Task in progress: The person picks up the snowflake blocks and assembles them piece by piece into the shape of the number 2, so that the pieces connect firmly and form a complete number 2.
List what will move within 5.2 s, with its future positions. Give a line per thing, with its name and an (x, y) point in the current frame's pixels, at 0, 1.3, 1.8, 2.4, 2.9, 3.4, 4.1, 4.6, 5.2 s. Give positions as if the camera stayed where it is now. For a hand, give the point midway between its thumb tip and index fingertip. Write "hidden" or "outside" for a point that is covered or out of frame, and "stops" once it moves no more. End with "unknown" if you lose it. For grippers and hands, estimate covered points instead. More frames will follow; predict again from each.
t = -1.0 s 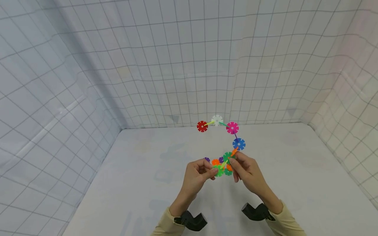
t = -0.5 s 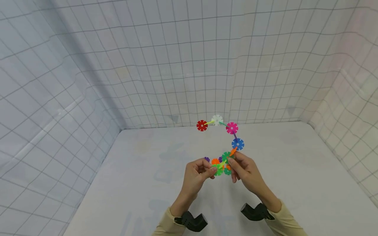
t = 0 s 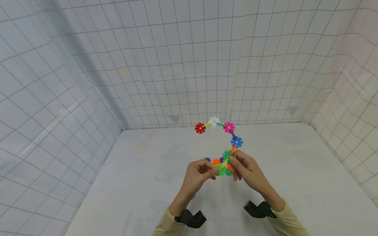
multicolored snowflake block chain: (236, 142) (241, 130) stops
light green snowflake block: (220, 169) (227, 158) (228, 158) (228, 158) (228, 158) (227, 158) stops
purple snowflake block: (208, 160) (208, 160) (207, 160) (205, 164) (207, 169) (212, 165) (220, 167) stops
left hand: (211, 171) (201, 156) (200, 157) (200, 164) (200, 168) (206, 163) (211, 168) stops

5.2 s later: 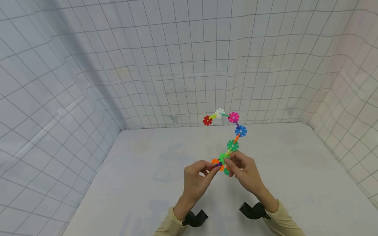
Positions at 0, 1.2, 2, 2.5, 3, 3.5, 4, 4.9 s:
multicolored snowflake block chain: (240, 131) (242, 136) (240, 131) (257, 123) (260, 122) (256, 121) (251, 122) (250, 123)
light green snowflake block: (224, 159) (222, 160) (223, 158) (237, 149) (239, 148) (239, 149) (235, 151) (234, 152)
purple snowflake block: (218, 165) (217, 166) (220, 164) (231, 156) (235, 155) (234, 157) (231, 158) (231, 161)
orange snowflake block: (215, 161) (215, 161) (215, 161) (215, 161) (217, 162) (212, 165) (208, 172) (221, 173)
left hand: (212, 168) (212, 168) (214, 169) (209, 163) (209, 161) (207, 164) (203, 169) (215, 174)
right hand: (220, 162) (218, 167) (220, 162) (232, 153) (236, 152) (236, 153) (232, 153) (232, 157)

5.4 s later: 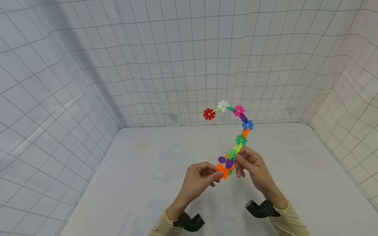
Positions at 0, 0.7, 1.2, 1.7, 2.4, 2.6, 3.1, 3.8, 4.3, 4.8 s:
multicolored snowflake block chain: (247, 125) (242, 127) (248, 126) (256, 123) (251, 125) (251, 125) (248, 127) (250, 130) (248, 130) (247, 130)

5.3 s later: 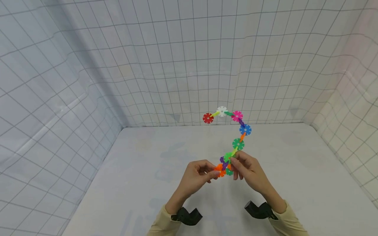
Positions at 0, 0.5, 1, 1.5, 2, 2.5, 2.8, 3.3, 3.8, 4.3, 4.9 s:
multicolored snowflake block chain: (245, 130) (238, 124) (229, 119) (230, 119) (230, 118) (229, 119) (229, 119) (231, 121) (235, 123) (239, 127) (229, 125)
light green snowflake block: (229, 157) (225, 152) (218, 148) (218, 148) (217, 148) (216, 147) (217, 148) (218, 149) (220, 151) (220, 154) (212, 150)
purple snowflake block: (224, 165) (221, 160) (214, 156) (214, 156) (213, 156) (213, 155) (213, 156) (214, 157) (216, 158) (215, 161) (208, 156)
orange snowflake block: (219, 170) (216, 167) (210, 162) (210, 162) (210, 162) (209, 162) (209, 162) (210, 164) (211, 165) (209, 167) (203, 161)
orange snowflake block: (230, 167) (230, 167) (230, 167) (231, 165) (233, 167) (222, 162) (222, 161) (220, 161) (218, 163) (215, 164) (211, 160)
left hand: (212, 173) (209, 168) (202, 164) (202, 164) (202, 164) (202, 164) (202, 164) (202, 166) (204, 167) (203, 167) (196, 163)
right hand: (226, 164) (229, 157) (224, 163) (224, 166) (226, 167) (219, 163) (220, 165) (220, 167) (218, 168) (216, 170) (221, 161)

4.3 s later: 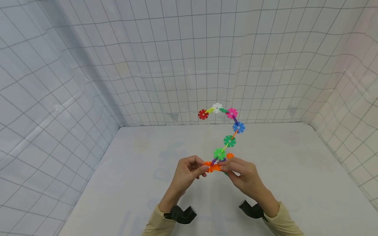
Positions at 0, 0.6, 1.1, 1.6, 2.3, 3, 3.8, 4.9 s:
multicolored snowflake block chain: (239, 127) (229, 125) (227, 124) (227, 124) (227, 122) (227, 121) (231, 124) (238, 131)
light green snowflake block: (220, 154) (211, 150) (210, 149) (211, 149) (211, 149) (210, 148) (213, 151) (215, 153)
purple snowflake block: (214, 161) (207, 156) (205, 156) (205, 156) (206, 155) (205, 154) (208, 157) (210, 159)
orange snowflake block: (208, 167) (202, 162) (201, 161) (201, 161) (201, 161) (200, 161) (202, 163) (203, 165)
orange snowflake block: (216, 167) (211, 161) (210, 160) (210, 160) (210, 161) (210, 161) (212, 162) (213, 165)
dark green snowflake block: (228, 172) (228, 172) (228, 171) (229, 171) (228, 171) (225, 163) (223, 162) (222, 164)
left hand: (202, 168) (195, 163) (193, 162) (193, 163) (193, 163) (193, 163) (195, 165) (196, 166)
right hand: (216, 171) (220, 161) (221, 170) (223, 172) (223, 171) (220, 161) (219, 160) (217, 163)

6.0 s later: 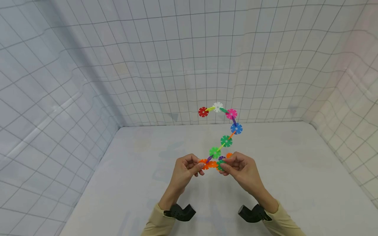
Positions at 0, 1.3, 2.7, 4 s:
multicolored snowflake block chain: (236, 128) (239, 129) (231, 127) (224, 122)
light green snowflake block: (215, 153) (218, 151) (212, 151) (205, 146)
purple snowflake block: (210, 159) (212, 158) (206, 157) (199, 152)
orange snowflake block: (204, 165) (207, 163) (201, 162) (194, 159)
orange snowflake block: (213, 165) (215, 162) (210, 162) (202, 159)
dark green snowflake block: (221, 165) (222, 162) (218, 161) (211, 157)
right hand: (218, 166) (217, 163) (219, 158) (218, 165)

